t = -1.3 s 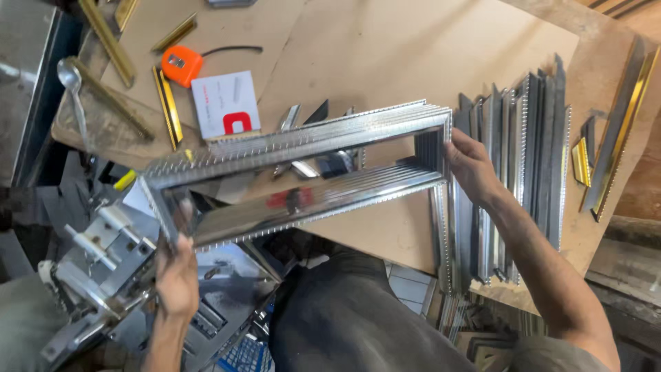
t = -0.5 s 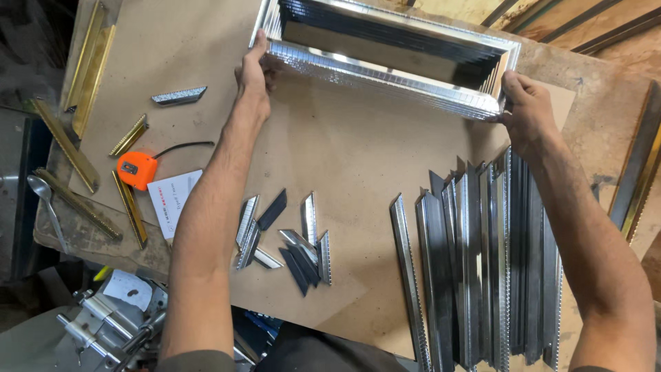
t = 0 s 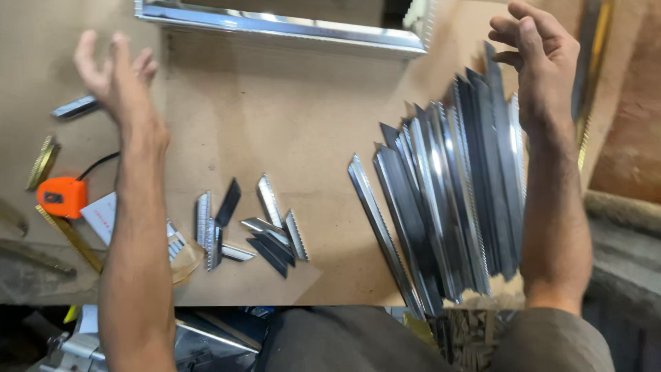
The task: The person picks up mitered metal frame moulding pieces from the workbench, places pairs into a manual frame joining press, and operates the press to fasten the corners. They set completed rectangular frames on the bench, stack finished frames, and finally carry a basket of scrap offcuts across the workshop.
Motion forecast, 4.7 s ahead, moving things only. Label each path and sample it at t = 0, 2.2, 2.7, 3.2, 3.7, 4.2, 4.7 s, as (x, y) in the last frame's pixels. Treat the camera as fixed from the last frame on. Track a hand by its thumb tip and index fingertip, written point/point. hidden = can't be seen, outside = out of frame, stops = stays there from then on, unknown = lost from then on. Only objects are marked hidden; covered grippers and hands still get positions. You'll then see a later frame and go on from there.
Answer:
short silver moulding piece: hidden (260, 179) (271, 273) (200, 364) (167, 341) (174, 345) (173, 350)
long silver moulding strip: hidden hidden (474, 130) (285, 296) (234, 302) (239, 304) (245, 302)
left hand: (115, 31)/(88, 26) (261, 184)/(246, 169) (260, 280)/(265, 268) (203, 360)/(194, 358) (179, 345)/(166, 348) (185, 343)/(171, 351) (186, 347)/(176, 356)

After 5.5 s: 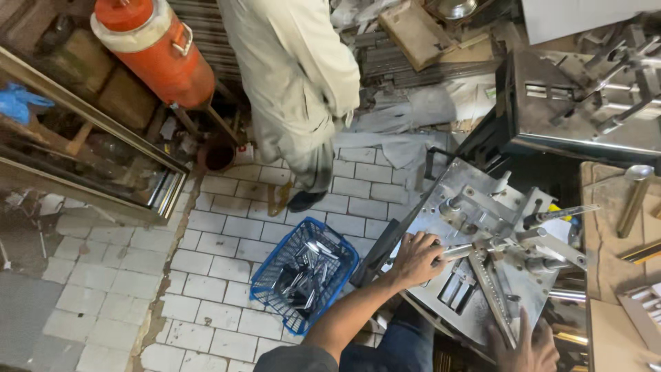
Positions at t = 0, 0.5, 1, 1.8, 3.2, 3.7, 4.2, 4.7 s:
long silver moulding strip: (494, 300) hidden hidden outside outside hidden hidden hidden
short silver moulding piece: hidden hidden hidden outside (439, 269) (445, 264) stops
long silver moulding strip: hidden hidden hidden hidden (492, 363) (504, 343) stops
left hand: (448, 261)/(445, 251) (437, 252)/(435, 235) (423, 250)/(422, 232) outside (432, 275)/(445, 268) (448, 269)/(452, 259) (459, 270)/(455, 258) (449, 272)/(446, 260)

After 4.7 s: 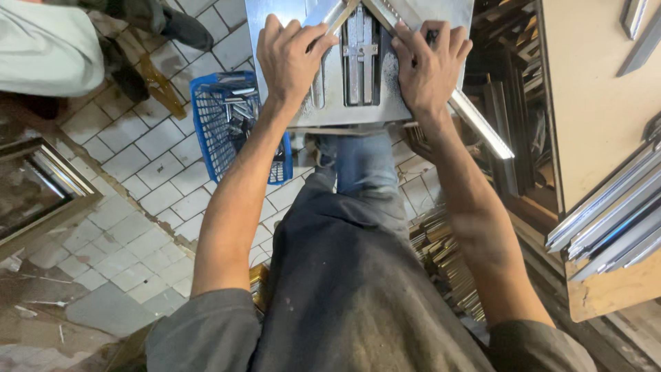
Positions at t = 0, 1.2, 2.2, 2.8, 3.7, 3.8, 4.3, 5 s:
short silver moulding piece: hidden hidden hidden (432, 48) (404, 37) (400, 32) (410, 32) (394, 26)
long silver moulding strip: hidden hidden hidden (363, 136) (349, 147) (350, 146) (337, 124) (338, 108)
short silver moulding piece: (335, 23) (310, 78) (230, 269) (203, 245) (231, 214) (230, 210) (221, 185) (219, 185)
long silver moulding strip: (442, 79) (428, 105) (307, 205) (296, 210) (286, 117) (284, 111) (278, 98) (270, 98)
left hand: (341, 37)/(326, 24) (321, 118)/(313, 97) (316, 199)/(313, 187) (300, 200)/(298, 189) (306, 109)/(304, 75) (307, 93)/(310, 62) (332, 52)/(326, 26) (333, 35)/(327, 9)
right hand: (396, 39)/(397, 20) (457, 137)/(460, 107) outside (441, 132)/(493, 102) (378, 99)/(404, 44) (377, 99)/(405, 44) (392, 61)/(399, 29) (380, 50)/(406, 13)

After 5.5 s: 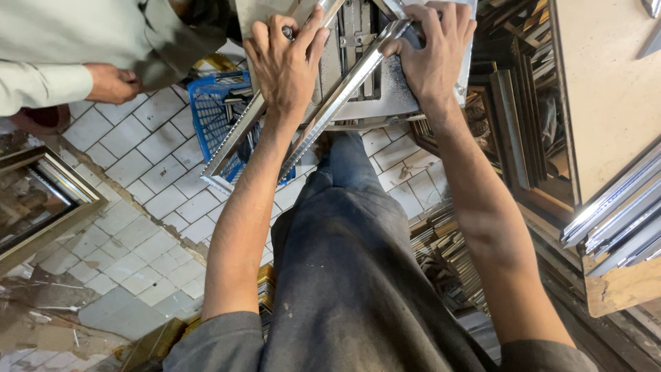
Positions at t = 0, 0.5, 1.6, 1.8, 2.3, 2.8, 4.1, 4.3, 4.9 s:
short silver moulding piece: (393, 10) outside (389, 29) (391, 37) (177, 266) (228, 186) (206, 185) hidden hidden
long silver moulding strip: (339, 100) (338, 94) (310, 133) (297, 134) (213, 186) (277, 81) (276, 84) (338, 128) hidden
short silver moulding piece: (217, 184) (218, 184) (199, 176) (186, 170) (349, 82) (389, 5) (382, 16) (430, 137) hidden
long silver moulding strip: (268, 91) (271, 82) (277, 79) (267, 79) (309, 179) (339, 112) (307, 134) (326, 183) hidden
left hand: (331, 22)/outside (332, 15)/outside (220, 163)/(185, 169) (200, 183)/(208, 170) (320, 42)/(322, 52) (317, 62)/(312, 37) (282, 97)/(246, 56) (284, 142)/(254, 137) (387, 85)/(383, 61)
right hand: (378, 36)/outside (376, 35)/(406, 2) (361, 74)/(389, 56) (360, 72)/(388, 27) (395, 62)/(408, 3) (374, 54)/(390, 18) (371, 83)/(375, 52) (374, 179)/(361, 162) unknown

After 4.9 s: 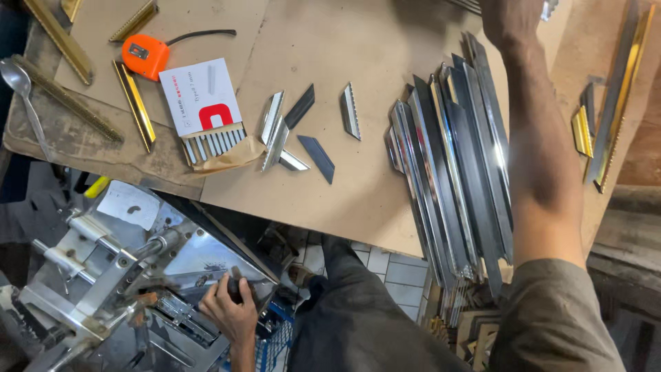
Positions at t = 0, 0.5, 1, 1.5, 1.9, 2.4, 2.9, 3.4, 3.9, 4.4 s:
short silver moulding piece: (350, 112) (350, 112) (337, 116) (271, 254) (261, 289) (162, 327) (152, 314) (154, 311) (148, 312) (200, 336)
long silver moulding strip: hidden hidden hidden (465, 170) (461, 141) (278, 286) (240, 273) (244, 273) (241, 278) (284, 292)
left hand: (245, 279)/(226, 274) (232, 287)/(221, 283) (242, 264)/(223, 264) (285, 257)/(263, 248) (269, 294)/(255, 287) (183, 327)/(172, 325) (175, 307)/(157, 307) (176, 306)/(159, 308) (170, 306)/(155, 310) (197, 346)/(192, 346)

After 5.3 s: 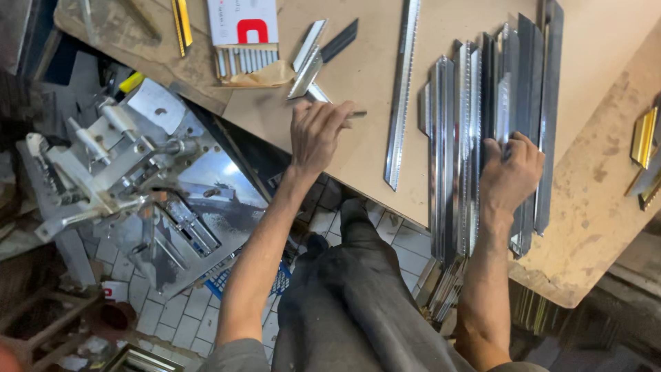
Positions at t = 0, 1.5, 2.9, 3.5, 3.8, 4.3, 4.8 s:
long silver moulding strip: (403, 93) (403, 93) (403, 93) (410, 51) (324, 154) (241, 213) (241, 267)
short dark-backed silver moulding piece: (343, 115) (159, 213) (181, 267) (211, 324) (215, 313) (220, 359) outside
long silver moulding strip: (503, 134) (255, 198) (274, 230) (281, 247) (272, 234) (244, 280) (171, 299)
left hand: (341, 122)/(343, 111) (183, 213)/(167, 210) (231, 260)/(218, 249) (275, 247)/(272, 241) (275, 231)/(263, 215) (247, 279)/(241, 280) (186, 301)/(166, 300)
right hand: (494, 142)/(508, 145) (213, 190)/(198, 180) (299, 240)/(301, 214) (395, 130)/(413, 103) (308, 141)/(305, 126) (194, 207)/(189, 185) (222, 211)/(205, 183)

